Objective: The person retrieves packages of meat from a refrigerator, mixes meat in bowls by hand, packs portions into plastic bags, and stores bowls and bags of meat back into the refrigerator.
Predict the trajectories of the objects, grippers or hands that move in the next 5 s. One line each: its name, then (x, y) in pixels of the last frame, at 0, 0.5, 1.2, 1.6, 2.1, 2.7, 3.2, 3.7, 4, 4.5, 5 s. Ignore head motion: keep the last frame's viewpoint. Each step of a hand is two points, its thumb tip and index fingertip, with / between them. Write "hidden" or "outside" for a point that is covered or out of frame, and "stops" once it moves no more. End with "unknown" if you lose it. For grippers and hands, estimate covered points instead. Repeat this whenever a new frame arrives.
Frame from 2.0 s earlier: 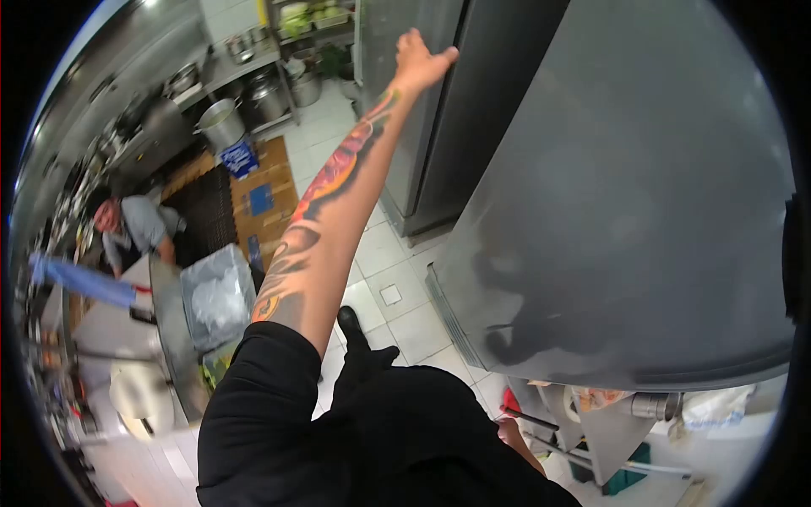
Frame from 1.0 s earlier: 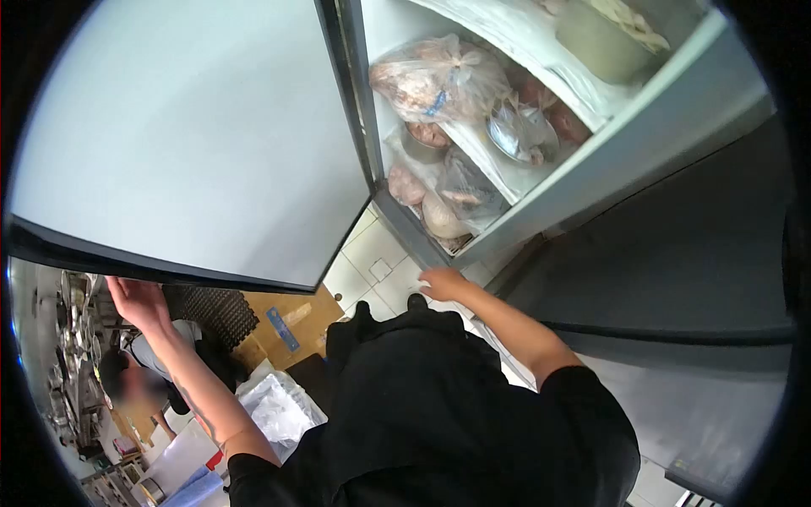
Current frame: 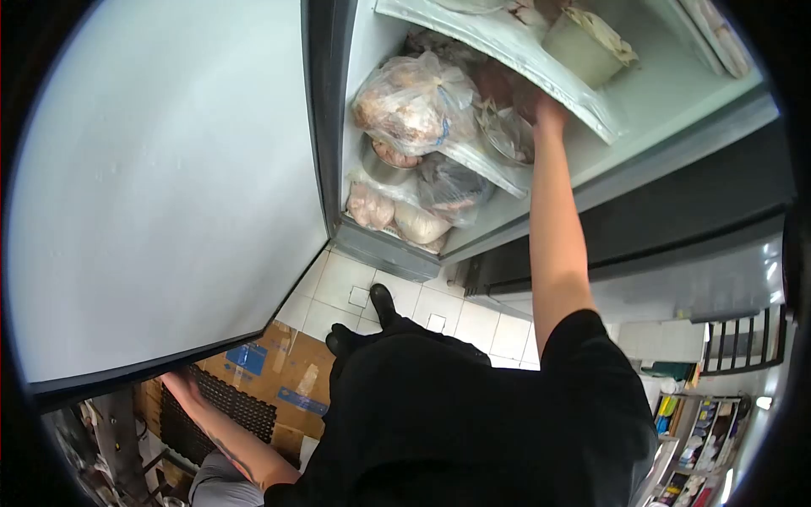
plastic bag of red meat: hidden hidden hidden (449, 101) (347, 234) (320, 281) (332, 276) (368, 259) (371, 290) (483, 343) (562, 376)
plastic bag of red meat: hidden hidden hidden hidden hidden hidden hidden (491, 106) (397, 261) (469, 356) (563, 399)
left hand: (151, 351)/(156, 335) (206, 396)/(209, 384) (301, 296)/(302, 287) (399, 138)/(411, 126) (334, 226)/(324, 208) (316, 280)/(297, 262) (330, 274)/(310, 255) (335, 250)/(357, 236) (338, 255)/(372, 234) (430, 333)/(454, 316) (565, 387)/(565, 365)
right hand: (547, 84)/(538, 83) (492, 58)/(492, 62) (539, 42)/(524, 37) (481, 92)/(466, 91) (525, 70)/(527, 70) (514, 81)/(516, 83) (531, 59)/(523, 56) (513, 113)/(507, 96) (420, 259)/(423, 210) (494, 399)/(509, 338) (570, 415)/(571, 389)

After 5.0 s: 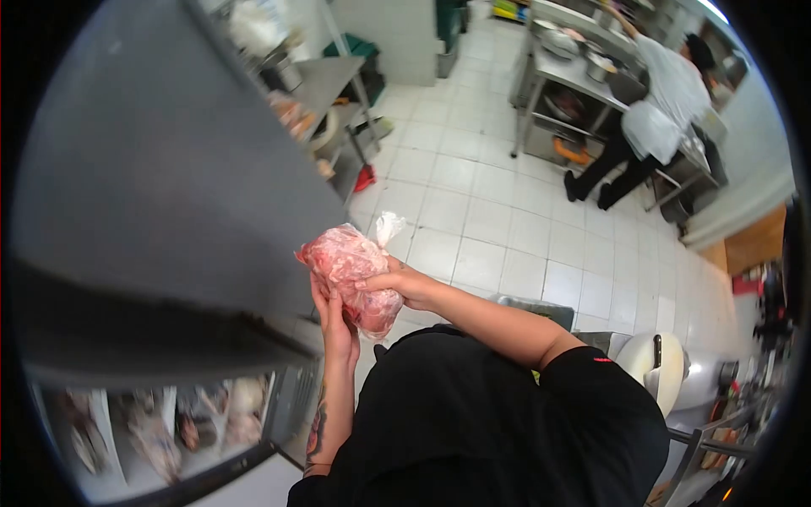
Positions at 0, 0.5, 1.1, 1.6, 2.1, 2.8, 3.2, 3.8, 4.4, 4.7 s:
plastic bag of red meat: (327, 276) (386, 243) (402, 166) (499, 134) (548, 153) (555, 129) hidden hidden hidden hidden
plastic bag of red meat: (359, 273) (457, 244) (534, 282) (566, 97) hidden hidden hidden hidden hidden hidden
left hand: (334, 280)/(324, 262) (379, 234)/(380, 216) (400, 153)/(407, 157) (500, 123)/(495, 128) (540, 151)/(538, 146) (429, 184)/(420, 185) (423, 220)/(418, 219) (410, 364)/(409, 367) (447, 410)/(445, 412) (377, 503)/outside
right hand: (370, 275)/(361, 245) (466, 249)/(460, 241) (541, 271)/(542, 273) (567, 108)/(565, 112) (558, 155)/(550, 148) (563, 127)/(563, 127) (545, 168)/(543, 169) (462, 170)/(453, 173) (306, 353)/(311, 364) (326, 439)/(332, 453)

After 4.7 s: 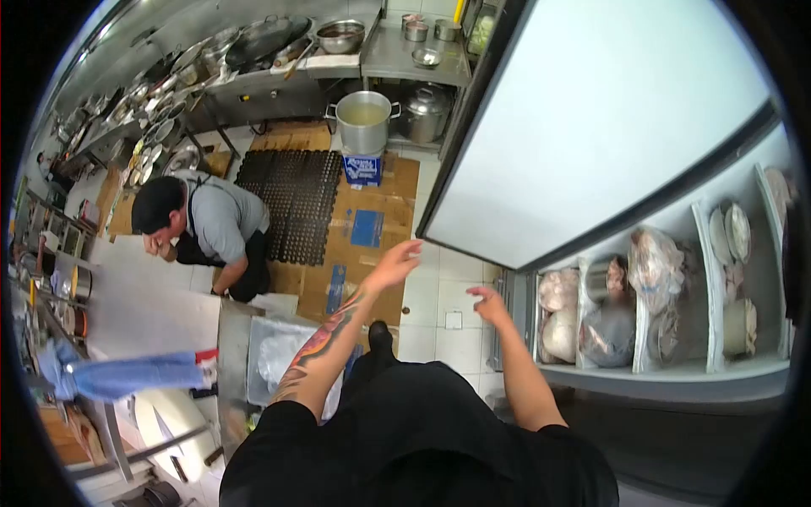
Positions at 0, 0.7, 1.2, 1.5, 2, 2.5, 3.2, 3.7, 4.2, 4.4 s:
gray refrigerator door: (596, 127) (597, 112) (605, 177) stops
steel bowl of marinated meat: (446, 29) (446, 29) (446, 29) (446, 29) (446, 29) (446, 32) (460, 30) (466, 37) (446, 33) (441, 36)
left hand: (418, 258)/(417, 239) (441, 156)/(456, 146) (417, 127)/(434, 130) (424, 108)/(439, 108) (436, 53)/(440, 53) (443, 36)/(440, 39) (454, 35)/(453, 33) (461, 45)/(459, 43) (445, 42)/(444, 39) (441, 45)/(440, 44)
right hand: (479, 303)/(470, 288) (455, 250)/(451, 239) (421, 266)/(427, 267) (435, 226)/(441, 232) (498, 180)/(497, 192) (518, 131)/(517, 138) (467, 26)/(462, 22) (460, 45)/(452, 40) (444, 31)/(442, 31) (423, 45)/(420, 45)

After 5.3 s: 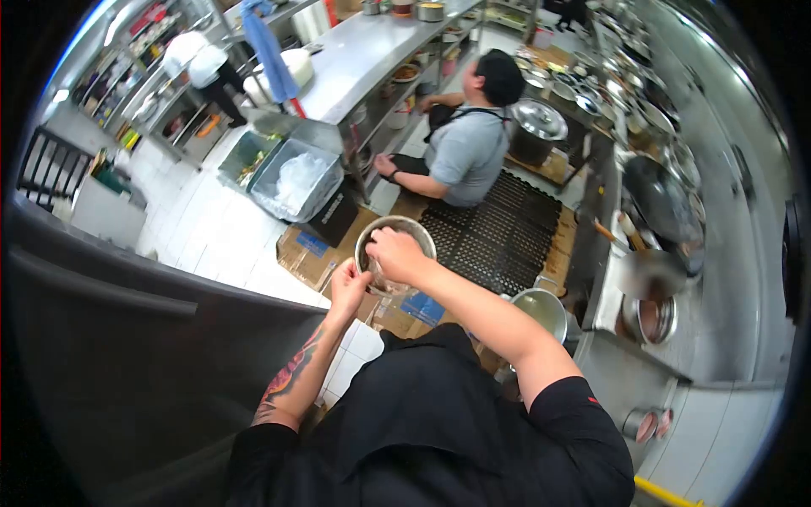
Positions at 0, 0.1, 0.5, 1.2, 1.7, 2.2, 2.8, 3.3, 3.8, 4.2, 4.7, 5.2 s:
steel bowl of marinated meat: (395, 253) (373, 235) (343, 177) (219, 158) (162, 199) (143, 185) (145, 161) (149, 136) (176, 102) (192, 85) (222, 46) (241, 27)
left hand: (370, 273)/(365, 271) (350, 255)/(350, 251) (326, 197)/(320, 203) (217, 180)/(216, 178) (163, 216)/(158, 222) (146, 200)/(143, 204) (146, 174)/(143, 177) (150, 146)/(146, 149) (175, 112)/(171, 114) (191, 94)/(187, 95) (221, 53)/(218, 54) (239, 32)/(238, 33)
right hand: (380, 256)/(379, 251) (363, 236)/(360, 227) (329, 188)/(338, 178) (217, 155)/(224, 156) (173, 199)/(169, 206) (147, 197)/(149, 192) (150, 169)/(148, 169) (156, 140)/(155, 137) (183, 107)/(184, 105) (199, 91)/(199, 91) (231, 36)/(235, 36) (297, 13)/(299, 16)

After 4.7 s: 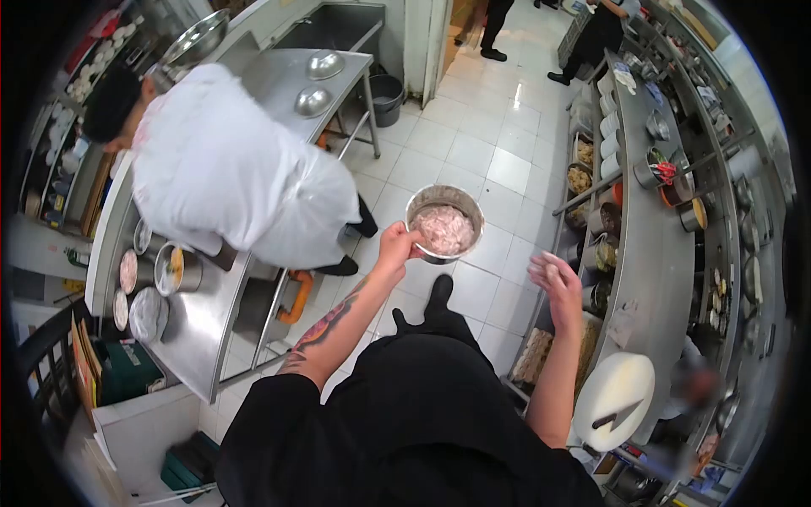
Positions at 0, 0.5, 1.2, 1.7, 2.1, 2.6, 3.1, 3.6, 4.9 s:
steel bowl of marinated meat: (444, 224) (389, 91) (438, 55) (514, 23) (566, 19) (596, 26) (620, 39) (651, 68) (647, 94)
left hand: (422, 233)/(411, 233) (382, 98)/(379, 100) (432, 58)/(427, 58) (505, 21)/(503, 19) (557, 15)/(555, 12) (589, 21)/(588, 19) (615, 35)/(613, 32) (646, 62)/(645, 59) (631, 67)/(631, 68)
right hand: (548, 265)/(542, 253) (604, 173)/(597, 172) (610, 131)/(606, 134) (598, 35)/(595, 36) (608, 37)/(605, 38) (622, 37)/(620, 38) (628, 47)/(628, 51) (652, 73)/(652, 74) (650, 99)/(651, 100)

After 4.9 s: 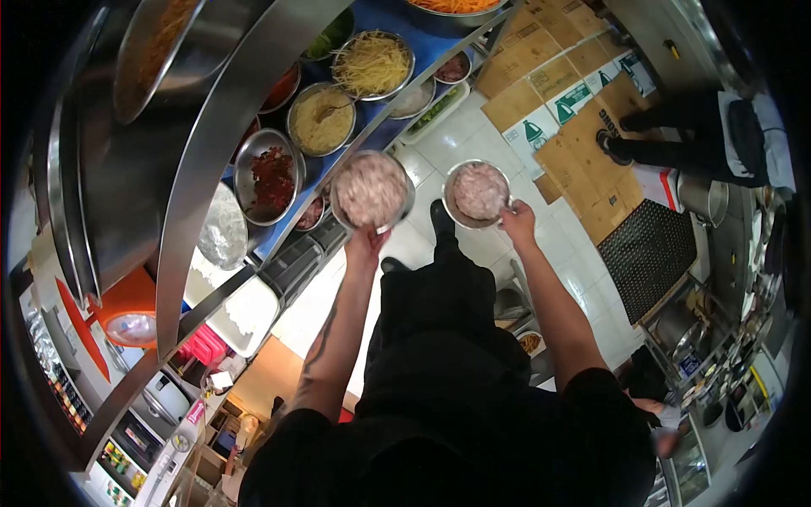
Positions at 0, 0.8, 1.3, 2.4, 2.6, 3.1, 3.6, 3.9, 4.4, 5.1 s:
steel bowl full of pink meat: (373, 191) (338, 377) (336, 376) (369, 377) (382, 386) (416, 401) (457, 424) (486, 459) (502, 483) outside
left hand: (369, 220)/(371, 221) (353, 389)/(356, 387) (351, 377)/(355, 372) (367, 370)/(371, 365) (378, 380)/(380, 375) (408, 398)/(409, 393) (451, 423)/(455, 417) (482, 457)/(483, 453) (504, 479)/(503, 478) (500, 506)/(500, 505)
right hand: (500, 206)/(506, 210) (381, 147)/(379, 142) (384, 203)/(384, 201) (267, 336)/(266, 334) (276, 341)/(273, 340) (363, 433)/(364, 433) (367, 437)/(365, 436) (406, 455)/(404, 455) (424, 465)/(424, 465) (462, 474)/(462, 473)

